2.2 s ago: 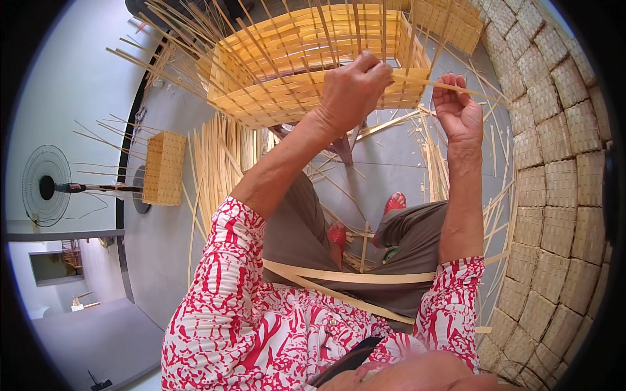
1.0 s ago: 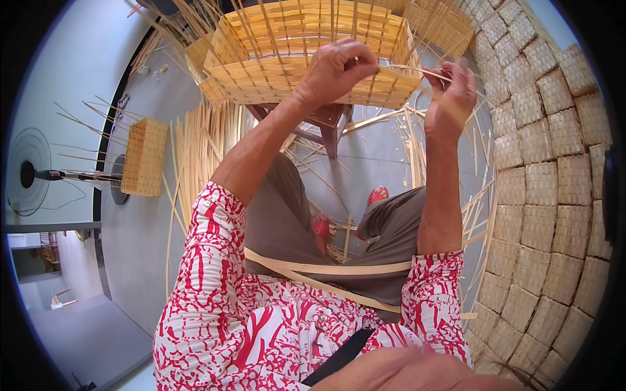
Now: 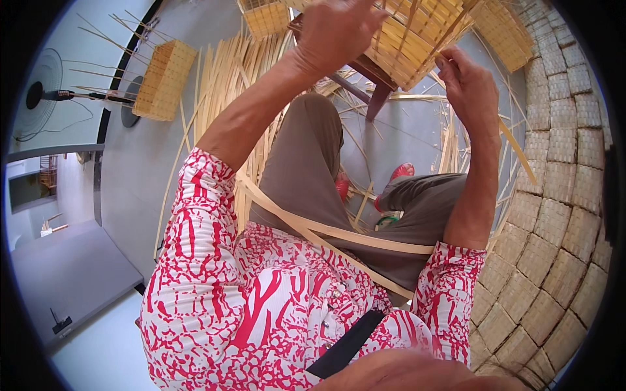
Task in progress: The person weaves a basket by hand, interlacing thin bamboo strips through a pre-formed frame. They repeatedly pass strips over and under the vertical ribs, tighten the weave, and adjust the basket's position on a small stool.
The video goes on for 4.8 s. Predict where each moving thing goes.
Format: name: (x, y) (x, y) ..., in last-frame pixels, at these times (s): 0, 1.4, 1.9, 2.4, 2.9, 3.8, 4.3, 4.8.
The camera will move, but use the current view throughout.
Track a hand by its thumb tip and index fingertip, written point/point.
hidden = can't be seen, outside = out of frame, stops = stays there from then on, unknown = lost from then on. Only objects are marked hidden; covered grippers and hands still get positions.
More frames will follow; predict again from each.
rectangular woven bamboo basket with upright ribs: (406, 34) (413, 77) (399, 29) (374, 1) outside (382, 16) (386, 14) (380, 14)
thin flat bamboo weaving strip: (504, 129) (428, 70) (462, 30) (438, 30) (441, 32) (455, 112) (462, 115) (468, 98)
left hand: (386, 5)/outside (411, 77)/(423, 55) (370, 38)/(367, 34) (373, 37)/(370, 36) (375, 35)/(373, 32) (371, 51)/(373, 44) (370, 54)/(371, 48) (366, 46)/(371, 38)
right hand: (442, 60)/(443, 59) (421, 74)/(458, 76) (424, 29)/(431, 26) (462, 65)/(455, 59) (443, 60)/(435, 46) (441, 26)/(426, 16) (477, 41)/(467, 37) (475, 31)/(473, 7)

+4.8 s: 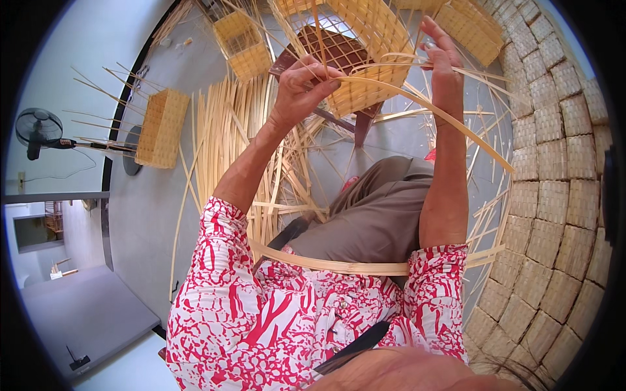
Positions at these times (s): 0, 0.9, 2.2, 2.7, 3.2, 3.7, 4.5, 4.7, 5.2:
rectangular woven bamboo basket with upright ribs: (344, 51) (346, 45) (339, 59) (333, 45) (330, 44) (328, 43) (341, 46) (338, 44) (332, 38)
thin flat bamboo weaving strip: (435, 109) (416, 41) (335, 61) (349, 66) (346, 63) (343, 60) (358, 63) (357, 63) (353, 61)
left hand: (338, 83)/(341, 75) (339, 77)/(341, 68) (277, 48)/(267, 33) (358, 83)/(336, 63) (365, 80)/(333, 62) (360, 80)/(332, 61) (337, 63)/(336, 55) (339, 63)/(336, 54) (343, 64)/(338, 52)
right hand: (431, 45)/(426, 21) (446, 37)/(436, 32) (397, 70)/(396, 68) (379, 71)/(376, 70) stops

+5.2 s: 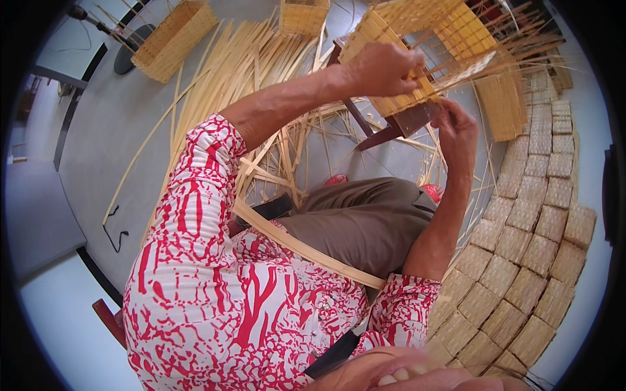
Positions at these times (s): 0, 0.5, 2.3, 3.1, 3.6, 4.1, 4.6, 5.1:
rectangular woven bamboo basket with upright ribs: (419, 54) (420, 56) (423, 56) (422, 71) (408, 88) (408, 111) (418, 121) (452, 106)
thin flat bamboo weaving strip: (423, 84) (408, 65) (410, 65) (433, 94) hidden hidden hidden (431, 92)
left hand: (414, 81)/(417, 68) (371, 48)/(358, 20) (363, 57)/(359, 33) (431, 91)/(451, 82) (427, 97)/(429, 93) (407, 121)/(411, 119) (416, 116)/(425, 106) (403, 84)/(406, 77)
right hand: (438, 107)/(434, 102) (443, 111)/(439, 107) (442, 110)/(439, 106) (442, 111)/(439, 105) (434, 112)/(433, 101) (420, 119)/(429, 119) (425, 114)/(438, 123) (446, 109)/(453, 115)

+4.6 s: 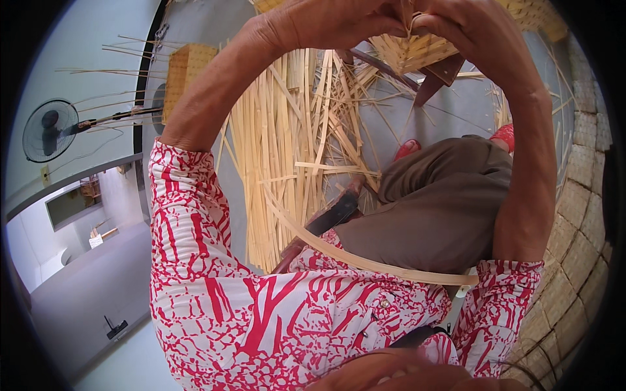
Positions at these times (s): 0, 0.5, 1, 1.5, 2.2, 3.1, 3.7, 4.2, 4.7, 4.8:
rectangular woven bamboo basket with upright ribs: (421, 34) outside outside outside outside outside outside outside outside outside
thin flat bamboo weaving strip: hidden outside outside outside (440, 2) outside hidden hidden hidden hidden
left hand: (411, 28)/(412, 10) (381, 5)/outside outside outside outside outside outside outside outside outside
right hand: (423, 21)/(451, 26) (454, 6)/(469, 12) (451, 13)/(438, 4) outside outside outside (443, 12)/(439, 12) (436, 30)/(429, 28) (416, 30)/(407, 28) (414, 30)/(405, 27)

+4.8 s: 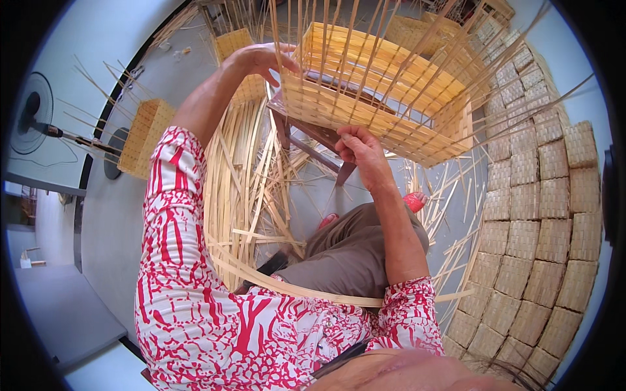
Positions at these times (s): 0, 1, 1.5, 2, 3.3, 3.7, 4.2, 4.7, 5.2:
rectangular woven bamboo basket with upright ribs: (377, 95) (334, 119) (329, 117) (329, 119) (357, 132) (360, 130) (344, 116) (346, 118) (356, 123)
left hand: (298, 66)/(300, 56) (298, 145)/(309, 125) (309, 136)/(322, 110) (312, 131)/(324, 106) (310, 125)/(325, 100) (310, 126)/(325, 101) (308, 126)/(324, 99) (313, 124)/(326, 100) (314, 125)/(325, 102)
right hand: (344, 134)/(338, 131) (353, 131)/(346, 128) (351, 132)/(344, 131) (350, 132)/(343, 131) (348, 137)/(347, 121) stops

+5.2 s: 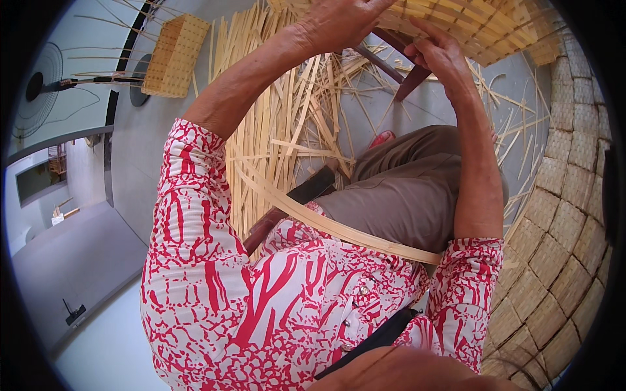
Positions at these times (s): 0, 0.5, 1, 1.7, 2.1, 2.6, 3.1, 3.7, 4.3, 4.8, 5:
rectangular woven bamboo basket with upright ribs: (440, 22) (438, 24) (437, 26) outside outside outside outside outside stops
left hand: (376, 18)/outside (374, 35)/(401, 17) (378, 39)/(399, 17) outside outside (226, 19)/(237, 20) outside (277, 23)/(279, 22) outside (276, 131)/(268, 119) (252, 164)/(246, 153)
right hand: (421, 42)/(413, 22) (418, 41)/(415, 22) (426, 43)/(418, 25) (406, 58)/(390, 50) (402, 60)/(390, 57) (391, 66)/(378, 62) (380, 69)/(367, 65) (385, 37)/(393, 5) (398, 43)/outside (392, 30)/(373, 1) (397, 27)/outside

